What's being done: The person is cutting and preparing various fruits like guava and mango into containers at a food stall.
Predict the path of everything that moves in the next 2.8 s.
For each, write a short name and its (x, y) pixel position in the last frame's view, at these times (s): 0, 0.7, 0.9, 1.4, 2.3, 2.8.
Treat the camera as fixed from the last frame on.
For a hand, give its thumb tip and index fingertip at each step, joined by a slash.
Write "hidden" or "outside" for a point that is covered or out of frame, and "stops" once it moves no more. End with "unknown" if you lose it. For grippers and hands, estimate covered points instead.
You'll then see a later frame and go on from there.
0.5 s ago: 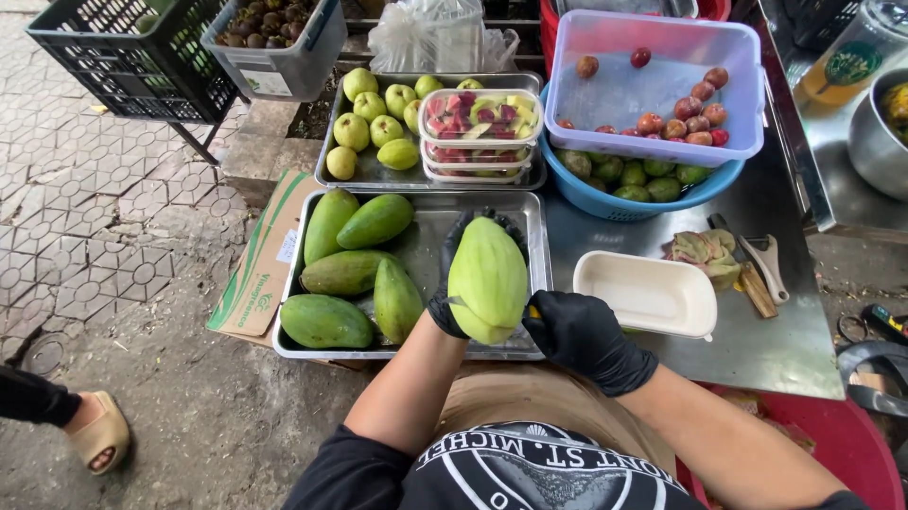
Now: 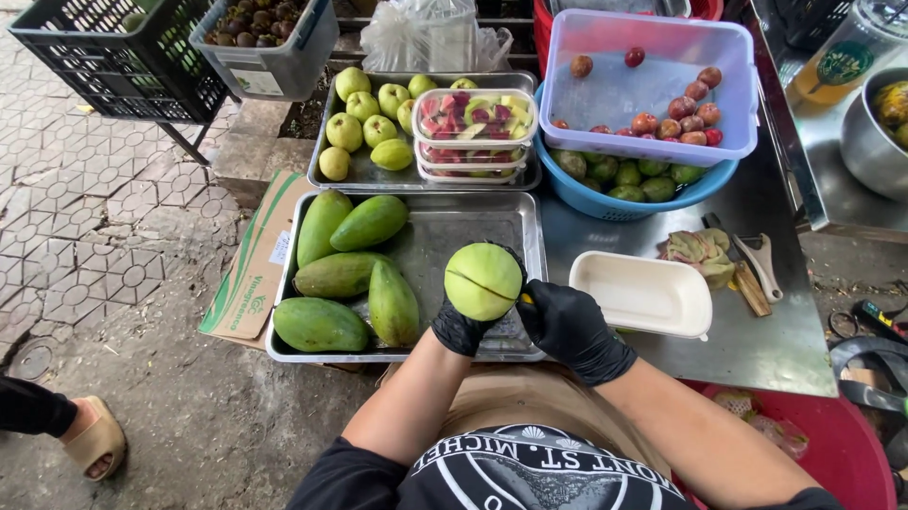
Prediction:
yellow-handled knife: (522, 299) (526, 289) (525, 299) (525, 296) (534, 305) (509, 322)
left hand: (423, 222)/(450, 223) (424, 229)/(438, 226) (425, 226)/(441, 223) (442, 222)/(464, 221) (445, 239)/(478, 238) (443, 251)/(468, 246)
right hand: (521, 306)/(529, 304) (526, 295)/(530, 292) (522, 301)/(527, 300) (522, 303)/(527, 300) (525, 313)/(533, 305) (513, 322)/(520, 315)

